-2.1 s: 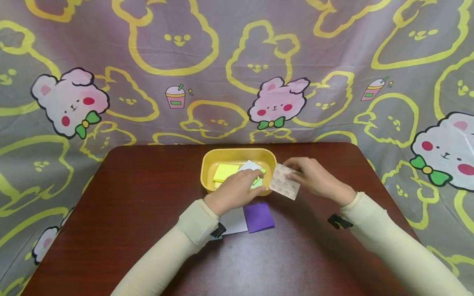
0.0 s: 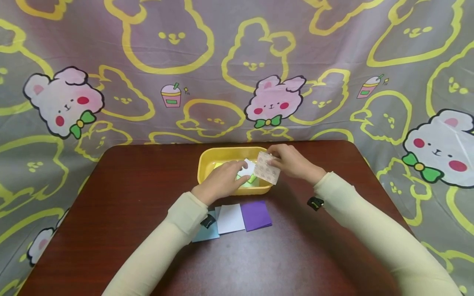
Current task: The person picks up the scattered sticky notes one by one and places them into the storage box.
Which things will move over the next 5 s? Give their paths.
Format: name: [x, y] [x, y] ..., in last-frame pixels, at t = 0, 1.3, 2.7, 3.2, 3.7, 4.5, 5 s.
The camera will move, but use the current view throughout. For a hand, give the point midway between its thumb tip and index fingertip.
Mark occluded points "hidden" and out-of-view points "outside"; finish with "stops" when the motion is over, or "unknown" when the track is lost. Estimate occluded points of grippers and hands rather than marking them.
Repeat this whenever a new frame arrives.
beige patterned sticky note pad: [267, 168] [253, 173] stops
left hand: [249, 173] [241, 173] [238, 173] stops
right hand: [267, 159] [251, 164] [248, 163] [247, 165] [246, 166] [245, 167] [245, 170]

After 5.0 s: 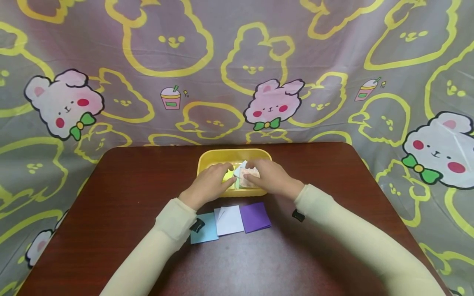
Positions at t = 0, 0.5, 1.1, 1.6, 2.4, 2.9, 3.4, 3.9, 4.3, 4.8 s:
left hand: [234, 175] [233, 176] [231, 179] [227, 181] [223, 187] [220, 191] [216, 193] [211, 198] [210, 202] [210, 212]
right hand: [244, 172] [243, 176] [242, 181] [239, 186] [238, 194] [237, 198] [237, 200] [235, 206] [233, 210] [230, 214]

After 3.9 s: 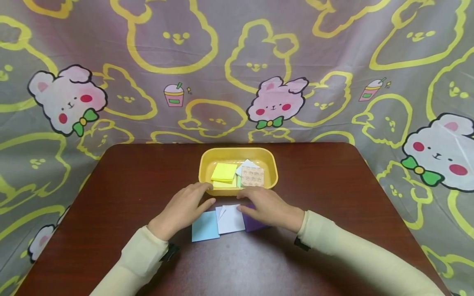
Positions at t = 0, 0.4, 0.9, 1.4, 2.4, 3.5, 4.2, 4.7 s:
light blue sticky note pad: [205, 226] [205, 226] [205, 226] [205, 225] [203, 225] [197, 219] [194, 213] [195, 210]
left hand: [213, 196] [211, 200] [211, 210] [208, 216] [206, 221] [199, 206] [196, 200] [197, 197]
right hand: [237, 205] [235, 208] [232, 213] [230, 214] [229, 212] [222, 210] [217, 211] [215, 206]

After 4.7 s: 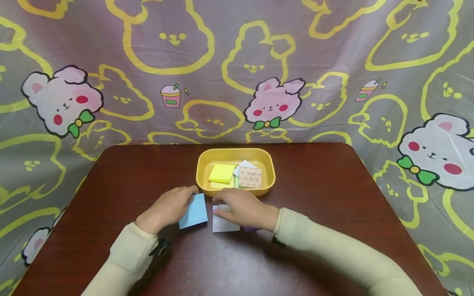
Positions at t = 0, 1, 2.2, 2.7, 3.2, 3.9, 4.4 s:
light blue sticky note pad: [193, 211] [193, 203] [200, 187] [204, 179] [207, 174] [211, 170] [214, 168]
left hand: [195, 198] [194, 188] [201, 172] [205, 166] [208, 160] [211, 157] [214, 156]
right hand: [212, 207] [211, 203] [218, 191] [223, 187] [226, 183] [229, 179] [230, 176]

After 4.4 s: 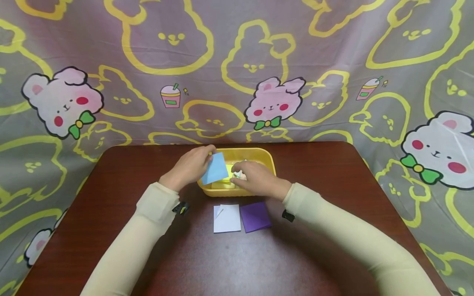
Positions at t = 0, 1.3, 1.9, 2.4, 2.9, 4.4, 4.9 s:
light blue sticky note pad: [214, 169] [221, 174] [222, 178] [222, 179] stops
left hand: [214, 156] [223, 164] [224, 170] stops

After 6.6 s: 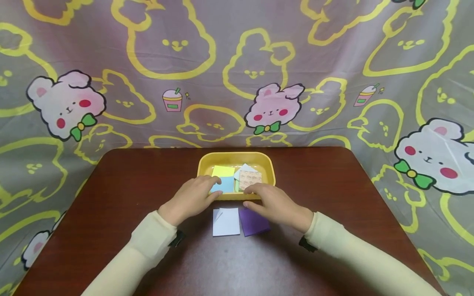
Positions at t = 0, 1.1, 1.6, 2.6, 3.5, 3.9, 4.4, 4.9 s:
purple sticky note pad: [254, 220] [254, 220] [254, 220] [256, 222] [258, 224] [259, 222] [262, 220] [264, 218]
left hand: [221, 190] [225, 200] [231, 204] [238, 219] [239, 222] [240, 220] [243, 218] [245, 218]
right hand: [244, 201] [247, 212] [247, 215] [249, 219] [252, 216] [254, 212] [258, 210] [259, 207]

